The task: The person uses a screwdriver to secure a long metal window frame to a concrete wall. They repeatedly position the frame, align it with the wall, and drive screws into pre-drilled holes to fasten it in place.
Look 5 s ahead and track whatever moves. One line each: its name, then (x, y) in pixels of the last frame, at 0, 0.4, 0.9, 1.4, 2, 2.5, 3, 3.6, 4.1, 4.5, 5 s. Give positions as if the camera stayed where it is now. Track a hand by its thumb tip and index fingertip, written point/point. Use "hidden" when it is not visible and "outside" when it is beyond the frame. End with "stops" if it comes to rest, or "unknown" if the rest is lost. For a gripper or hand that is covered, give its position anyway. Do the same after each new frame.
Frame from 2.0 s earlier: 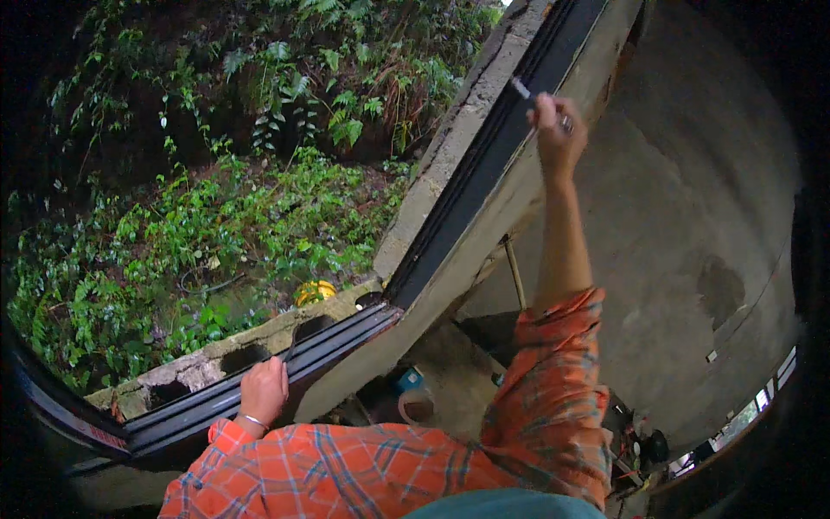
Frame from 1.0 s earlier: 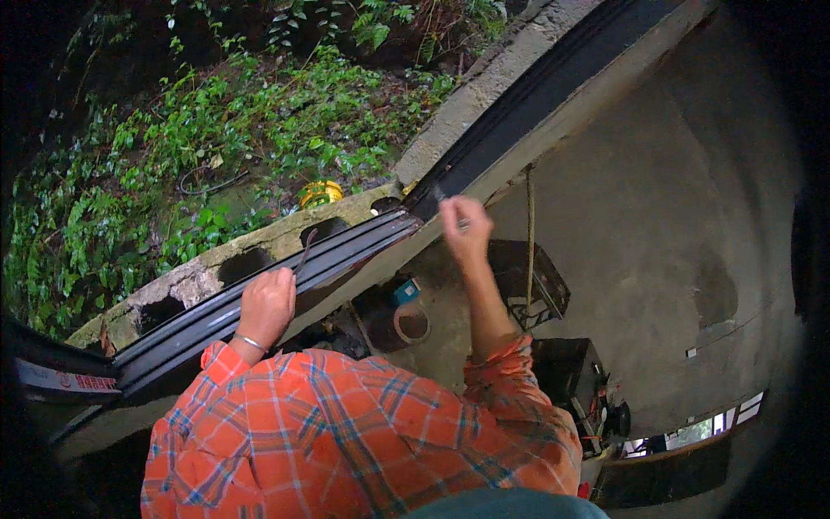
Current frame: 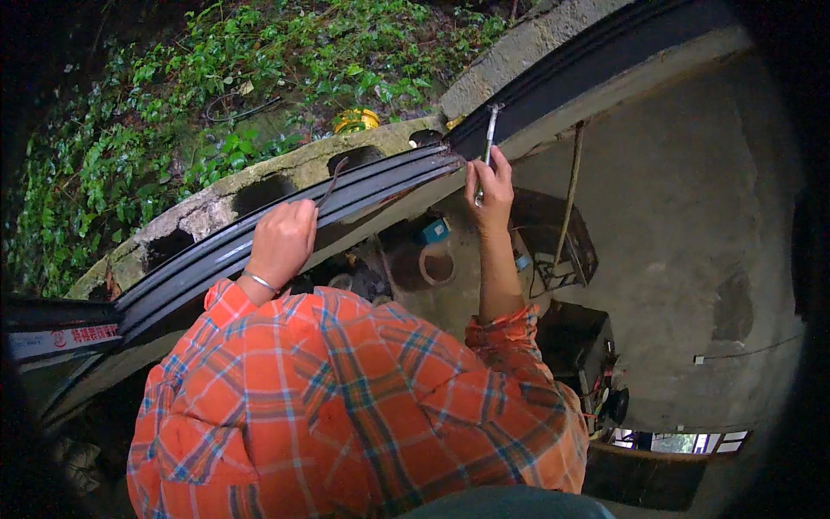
silver metal rod-shaped tool: (488, 151) (466, 172) (453, 181) (431, 190) (455, 214) (462, 232) (449, 264) (449, 263) (447, 259) stops
thin flat metal scraper: (326, 193) (325, 192) (321, 189) (318, 190) (322, 189) (392, 186) (407, 177) (424, 167) (437, 162) stops
left hand: (316, 215)/(305, 218) (311, 213)/(305, 215) (310, 209)/(304, 207) (307, 208)/(302, 204) (308, 204)/(302, 206) (379, 192)/(377, 205) (402, 176)/(395, 189) (418, 169)/(407, 181) (433, 161)/(426, 172) (431, 160)/(430, 169) (426, 157)/(426, 164)
right hand: (474, 164)/(477, 160) (457, 187)/(462, 183) (464, 191)/(464, 186) (471, 201)/(451, 200) (491, 229)/(476, 227) (465, 246)/(468, 243) (433, 252)/(442, 256) (435, 254)/(442, 260) (451, 263)/(456, 269) (450, 265)/(455, 270) (443, 264)/(449, 270)

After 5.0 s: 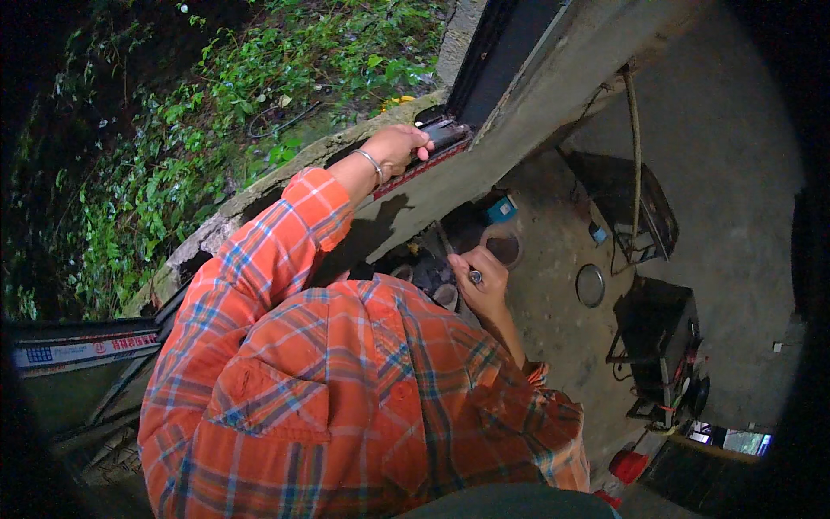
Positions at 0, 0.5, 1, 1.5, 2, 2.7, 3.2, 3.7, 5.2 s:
silver metal rod-shaped tool: (453, 252) (453, 250) (459, 251) (464, 251) (458, 252) (457, 249) (463, 249) (467, 250) (402, 213)
thin flat metal scraper: (438, 136) (418, 137) (432, 146) (446, 140) (446, 141) (433, 147) (430, 148) (446, 141) (415, 162)
left hand: (424, 137)/(427, 145) (403, 134)/(405, 145) (423, 152)/(417, 167) (439, 140)/(436, 154) (438, 144)/(437, 154) (424, 149)/(418, 165) (420, 152)/(410, 161) (439, 142)/(436, 155) (401, 161)/(403, 174)
right hand: (453, 258)/(462, 264) (447, 256)/(455, 260) (454, 257)/(461, 262) (462, 261)/(471, 267) (459, 260)/(466, 265) (452, 257)/(462, 262) (455, 258)/(465, 263) (461, 259)/(468, 264) (396, 213)/(397, 180)

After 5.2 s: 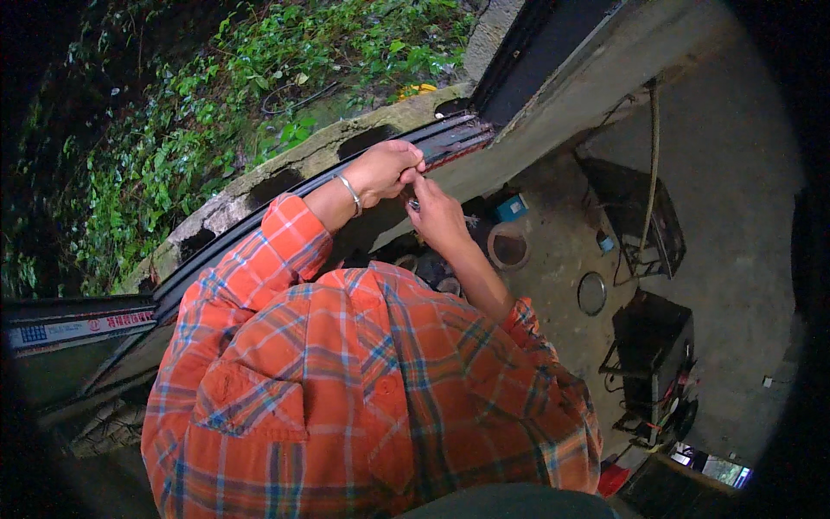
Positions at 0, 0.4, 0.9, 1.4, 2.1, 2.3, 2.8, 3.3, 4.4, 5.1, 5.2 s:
thin flat metal scraper: (433, 156) (427, 150) (421, 143) (453, 129) (436, 121) (413, 114) (450, 126) (455, 124) (447, 126) stops
left hand: (420, 153)/(420, 166) (400, 105)/(407, 114) (408, 141)/(404, 152) (440, 135)/(440, 140) (422, 110)/(424, 118) (399, 105)/(400, 112) (436, 140)/(435, 138) (446, 124)/(446, 135) (436, 131)/(430, 138) (443, 124)/(442, 135) (437, 121)/(437, 132)

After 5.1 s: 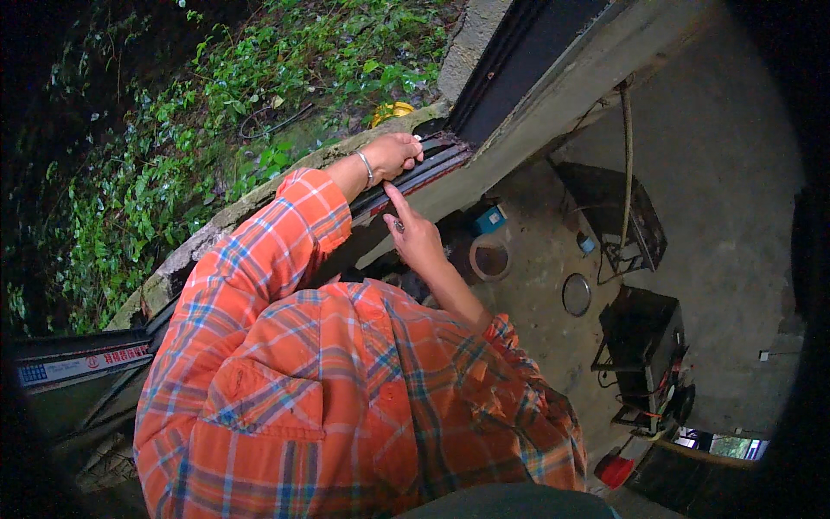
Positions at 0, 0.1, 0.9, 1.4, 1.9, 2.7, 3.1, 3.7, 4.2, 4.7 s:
thin flat metal scraper: (429, 144) (427, 143) (424, 146) (431, 143) (422, 137) (392, 148) (424, 138) (418, 132) (395, 132) (421, 140)
left hand: (422, 147)/(421, 157) (416, 144)/(416, 155) (412, 152)/(411, 158) (421, 144)/(419, 154) (404, 134)/(406, 141) (378, 158)/(378, 162) (418, 139)/(414, 148) (406, 131)/(408, 140) (379, 135)/(375, 144) (404, 145)/(402, 151)

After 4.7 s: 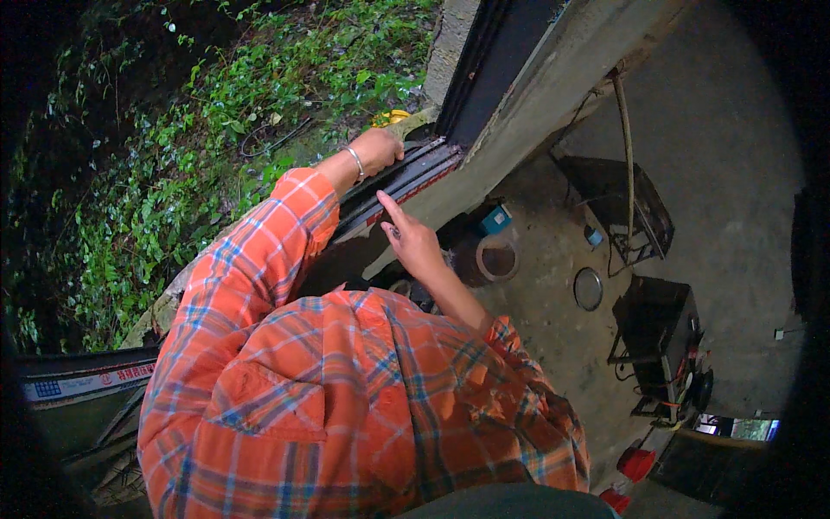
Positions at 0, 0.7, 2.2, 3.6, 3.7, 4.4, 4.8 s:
thin flat metal scraper: (411, 145) (397, 135) (386, 153) (401, 130) (362, 140) (417, 145) (419, 141)
left hand: (395, 152)/(393, 158) (382, 134)/(384, 142) (371, 163)/(368, 161) (386, 129)/(389, 136) (357, 135)/(357, 141) (406, 148)/(403, 155) (406, 136)/(410, 148)

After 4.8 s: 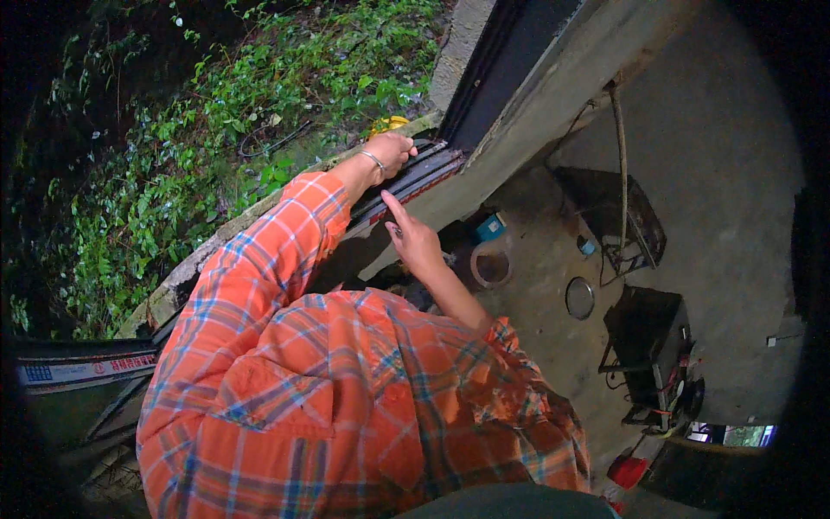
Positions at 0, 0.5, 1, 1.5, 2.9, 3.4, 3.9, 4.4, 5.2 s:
thin flat metal scraper: (421, 145) (385, 133) (390, 140) (395, 147) (372, 143) (366, 164) (412, 151) (418, 136) (400, 160)
left hand: (409, 140)/(413, 152) (367, 135)/(368, 142) (359, 157)/(353, 156) (385, 151)/(380, 159) (357, 139)/(354, 148) (355, 171)/(353, 175) (398, 161)/(396, 162) (402, 128)/(402, 135) (389, 160)/(387, 173)

